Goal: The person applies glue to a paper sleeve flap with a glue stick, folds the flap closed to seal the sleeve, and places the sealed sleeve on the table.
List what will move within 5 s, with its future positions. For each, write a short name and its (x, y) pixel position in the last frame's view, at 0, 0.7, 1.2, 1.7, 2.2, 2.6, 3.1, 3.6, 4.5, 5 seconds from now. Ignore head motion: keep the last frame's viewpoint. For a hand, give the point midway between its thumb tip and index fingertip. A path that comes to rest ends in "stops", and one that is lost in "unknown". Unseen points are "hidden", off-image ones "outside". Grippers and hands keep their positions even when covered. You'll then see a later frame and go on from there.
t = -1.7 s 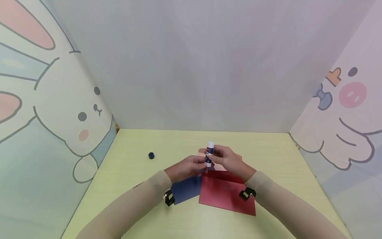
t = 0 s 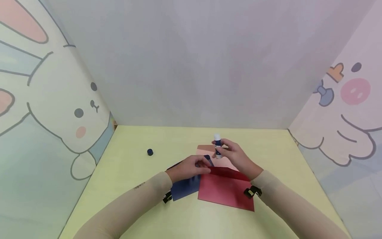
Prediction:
glue stick: (218, 146) (236, 160) (224, 174) (225, 176) (230, 178) (239, 179) (243, 176) (225, 176) (229, 179) (237, 179)
left hand: (211, 172) (210, 189) (211, 191) stops
right hand: (215, 147) (230, 163) (219, 180) (221, 182) (227, 184) (236, 186) (237, 182) (221, 182) (224, 185) (233, 186)

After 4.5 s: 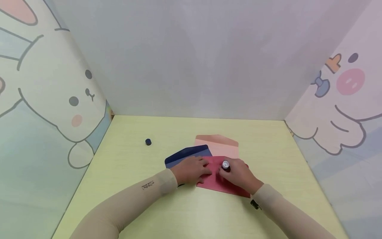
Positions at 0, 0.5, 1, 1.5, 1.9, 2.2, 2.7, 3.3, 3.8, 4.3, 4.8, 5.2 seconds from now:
glue stick: (226, 167) (235, 168) (235, 166) (226, 162) (221, 165) (222, 165) (233, 167) (235, 165) (229, 157) (221, 159) (233, 161) (235, 159)
red envelope: (224, 177) (224, 177) (224, 177) (224, 177) (224, 177) (224, 177) (224, 177) (224, 177) (221, 168) stops
right hand: (222, 173) (230, 174) (232, 172) (222, 168) (217, 170) (218, 171) (230, 172) (231, 171) (224, 162) (217, 164) (230, 166) (231, 164)

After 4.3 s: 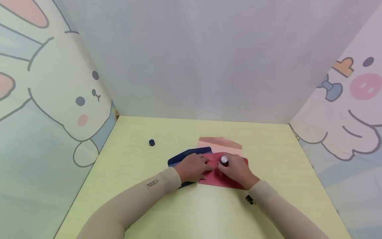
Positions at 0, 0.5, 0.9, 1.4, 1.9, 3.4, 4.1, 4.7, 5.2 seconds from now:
glue stick: (224, 162) (237, 164) (239, 163) (264, 153) (271, 158) (268, 159) (272, 160) (272, 156) (268, 155)
left hand: (210, 177) (210, 178) (210, 178) (210, 178) (216, 166) (225, 175) (218, 170) (221, 173) (225, 175)
right hand: (221, 167) (234, 170) (235, 167) (263, 153) (270, 158) (268, 159) (271, 159) (271, 156) (267, 155)

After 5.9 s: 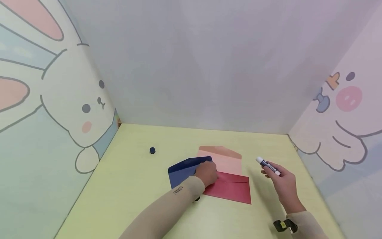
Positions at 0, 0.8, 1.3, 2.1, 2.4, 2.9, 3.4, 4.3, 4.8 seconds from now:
left hand: (216, 180) (224, 182) (224, 185) (216, 179) (215, 179) (221, 179) (225, 180) (217, 174) (218, 175)

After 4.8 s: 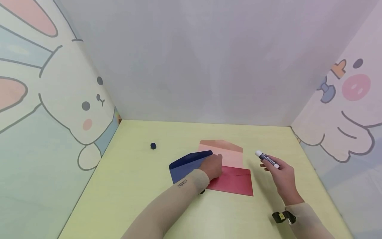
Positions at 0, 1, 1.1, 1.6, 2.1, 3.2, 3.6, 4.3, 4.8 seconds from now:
glue stick: (267, 159) (266, 158) (266, 158) (272, 159) (274, 163) (270, 164) (268, 163) (236, 168) (212, 175)
red envelope: (227, 180) (228, 181) (229, 182) (204, 135) (186, 141) (188, 146) stops
navy blue envelope: (191, 168) (191, 168) (191, 168) (191, 168) (191, 168) (197, 174) (207, 184) (214, 184) (213, 186)
left hand: (220, 169) (224, 172) (226, 172) (195, 128) (175, 138) (190, 166) (201, 175) (202, 192) (201, 195)
right hand: (266, 159) (266, 159) (267, 159) (270, 159) (272, 163) (269, 163) (267, 163) (233, 171) (210, 182)

